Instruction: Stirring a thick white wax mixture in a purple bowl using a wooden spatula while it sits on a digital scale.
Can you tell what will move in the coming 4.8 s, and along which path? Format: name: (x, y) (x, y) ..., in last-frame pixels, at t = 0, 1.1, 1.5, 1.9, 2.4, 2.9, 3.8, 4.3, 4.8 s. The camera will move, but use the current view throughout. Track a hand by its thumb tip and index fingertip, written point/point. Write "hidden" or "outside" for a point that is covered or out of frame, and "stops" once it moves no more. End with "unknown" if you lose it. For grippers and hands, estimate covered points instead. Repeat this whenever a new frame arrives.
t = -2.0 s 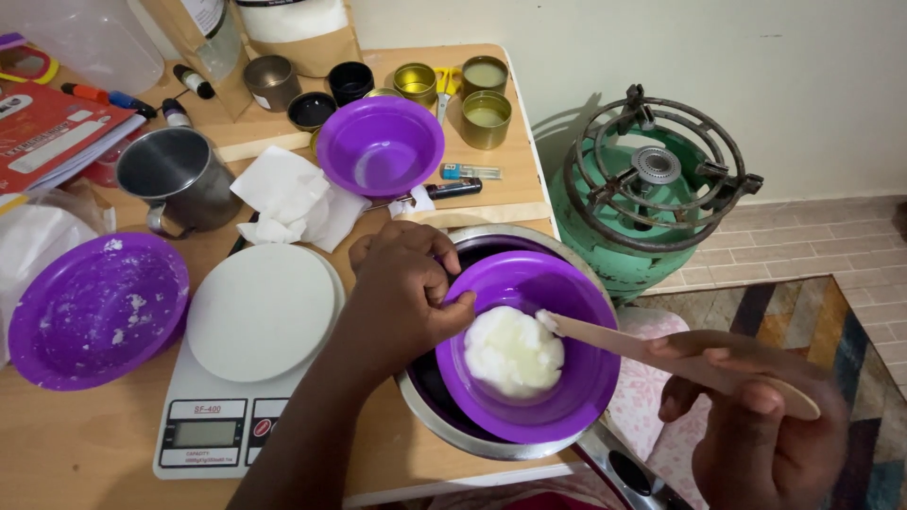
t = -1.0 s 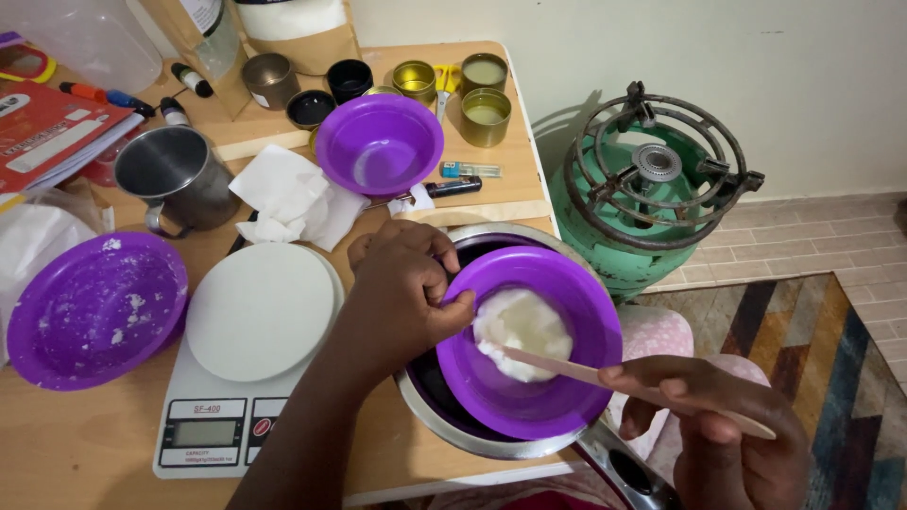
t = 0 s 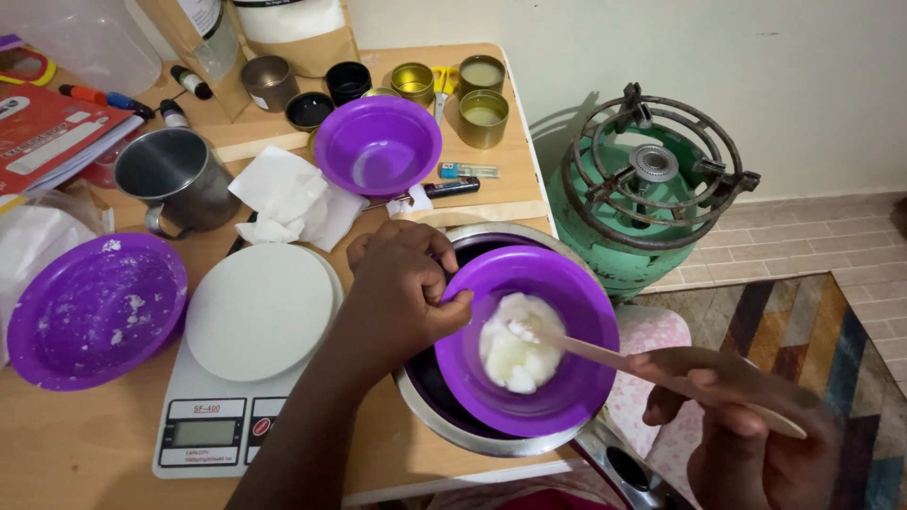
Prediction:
wooden spatula: (658, 377) (665, 370) (655, 343) (652, 347) (642, 343) (671, 335) (706, 339) (716, 335) (731, 337)
right hand: (746, 406)/(693, 375) (756, 388)/(715, 365) (753, 340)/(717, 332) (752, 343)/(716, 335) (737, 337)/(701, 332) (768, 373)/(717, 338) (814, 331)/(768, 321) (833, 330)/(787, 321) (858, 330)/(813, 322)

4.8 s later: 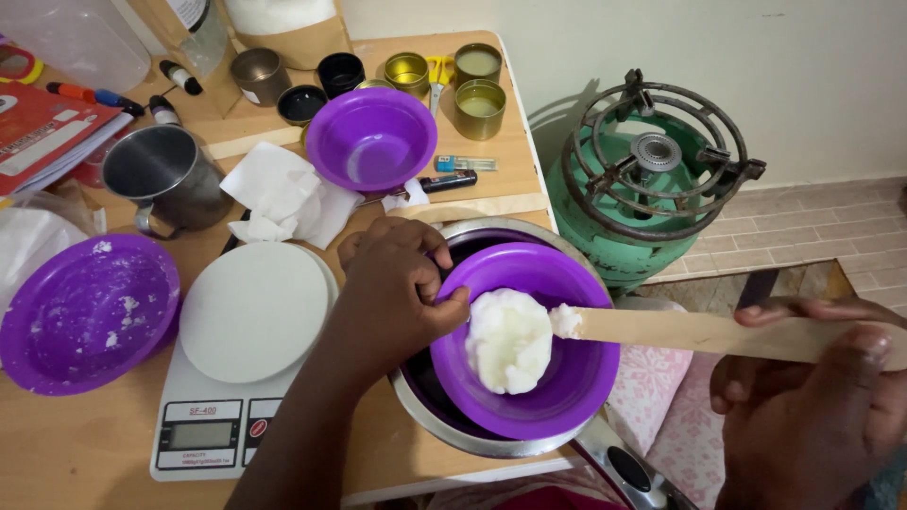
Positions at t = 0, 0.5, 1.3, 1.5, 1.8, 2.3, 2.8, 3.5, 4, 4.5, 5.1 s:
wooden spatula: (734, 334) (728, 344) (676, 371) (637, 360) (636, 358) (609, 373) (628, 367) (674, 357) (677, 316) (542, 223) (586, 272)
right hand: (867, 328)/(820, 319) (861, 338)/(819, 323) (802, 437)/(716, 386) (731, 429)/(670, 383) (727, 422)/(665, 380) (705, 442)/(642, 408) (729, 423)/(657, 388) (782, 390)/(704, 362) (785, 326)/(721, 300) (551, 169)/(523, 210) (628, 167)/(591, 196)

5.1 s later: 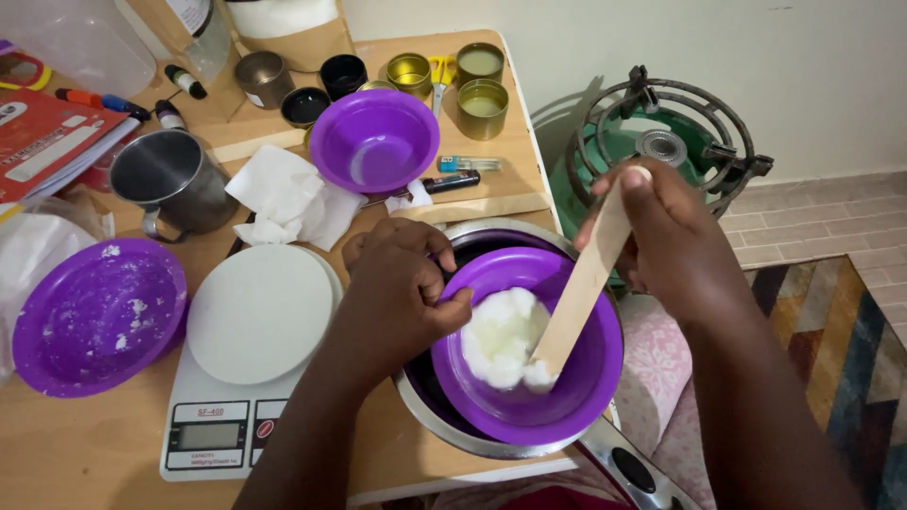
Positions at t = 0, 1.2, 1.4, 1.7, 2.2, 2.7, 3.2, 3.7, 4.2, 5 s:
wooden spatula: (590, 275) (643, 323) (650, 337) (624, 338) (617, 376) (624, 398) (640, 394) (617, 320) (607, 274) (614, 313)
right hand: (630, 170)/(594, 199) (747, 308)/(715, 305) (789, 349)/(727, 339) (735, 371)/(677, 350) (701, 417)/(674, 383) (706, 442)/(679, 414) (734, 425)/(728, 399) (708, 277)/(682, 272) (685, 221)/(663, 223) (700, 287)/(690, 283)

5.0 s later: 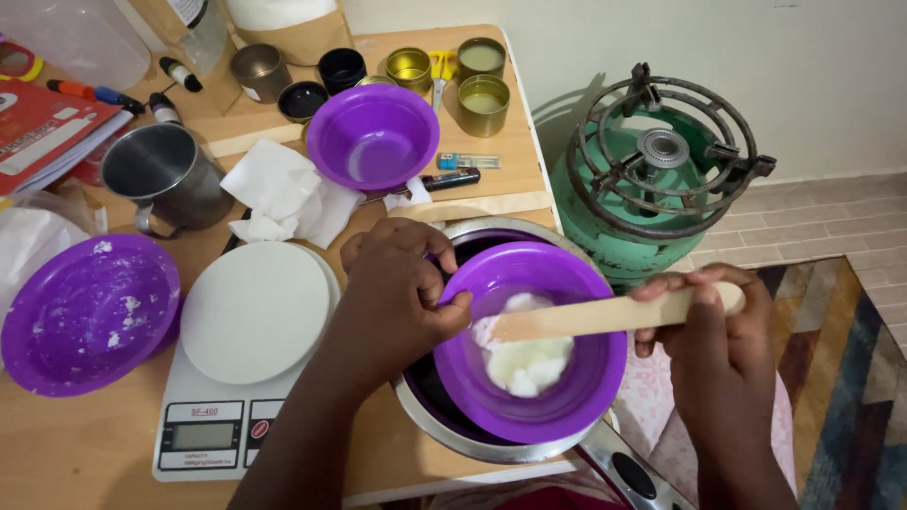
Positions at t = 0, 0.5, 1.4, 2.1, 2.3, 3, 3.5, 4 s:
wooden spatula: (615, 315) (652, 325) (607, 307) (645, 312) (654, 324) (625, 345) (591, 416) (624, 436)
right hand: (704, 290)/(693, 285) (756, 300)/(742, 294) (658, 264)/(674, 267) (718, 284)/(723, 262) (731, 297)/(734, 279) (706, 338)/(706, 327) (665, 509)/(623, 469) outside/(657, 485)

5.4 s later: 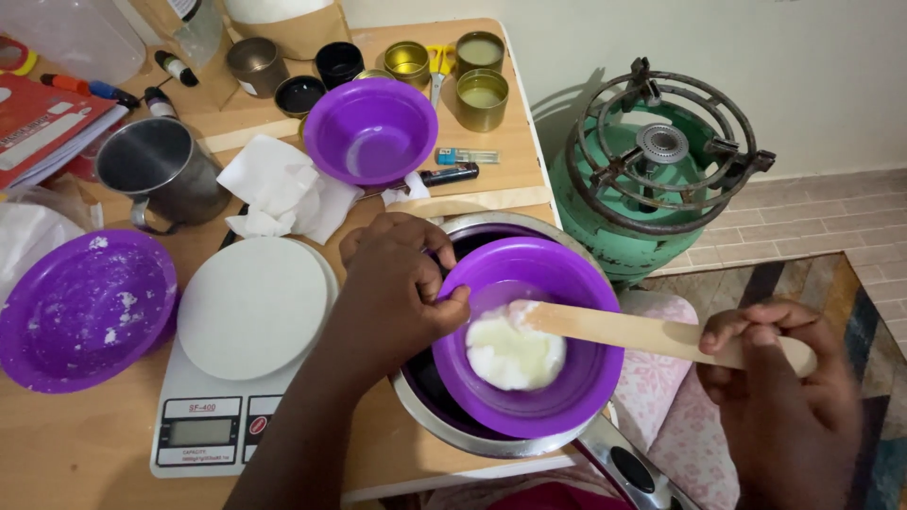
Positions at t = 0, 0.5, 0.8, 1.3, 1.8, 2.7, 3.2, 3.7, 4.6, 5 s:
wooden spatula: (666, 337) (632, 349) (637, 376) (702, 402) (675, 407) (650, 404) (675, 411) (688, 416) (649, 404) (648, 406)
right hand: (749, 330)/(752, 322) (705, 385)/(686, 364) (719, 420)/(703, 399) (810, 445)/(800, 409) (756, 454)/(765, 421) (717, 468)/(732, 424) (747, 460)/(771, 420) (764, 452)/(787, 423) (707, 462)/(730, 429) (701, 463)/(727, 431)

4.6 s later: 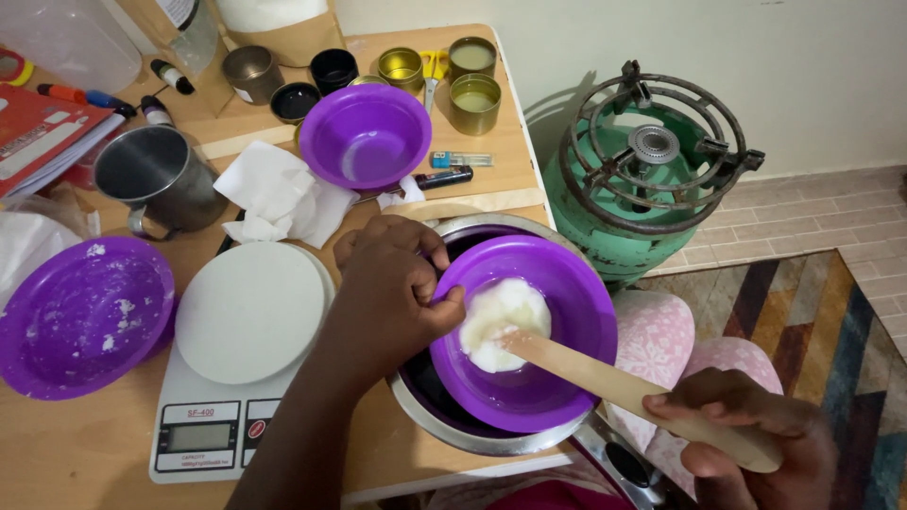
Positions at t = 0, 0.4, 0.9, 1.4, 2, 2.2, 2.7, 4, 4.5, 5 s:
wooden spatula: (642, 398) (641, 400) (648, 407) (669, 414) (641, 402) (639, 402) (638, 402) (691, 431) (659, 379) (621, 370)
right hand: (699, 453)/(721, 420) (693, 455)/(718, 423) (714, 432)/(715, 426) (748, 437)/(749, 421) (697, 446)/(708, 417) (692, 445)/(704, 420) (692, 442)/(709, 424) (737, 467)/(714, 451) (738, 443)/(723, 417) (676, 417)/(666, 394)

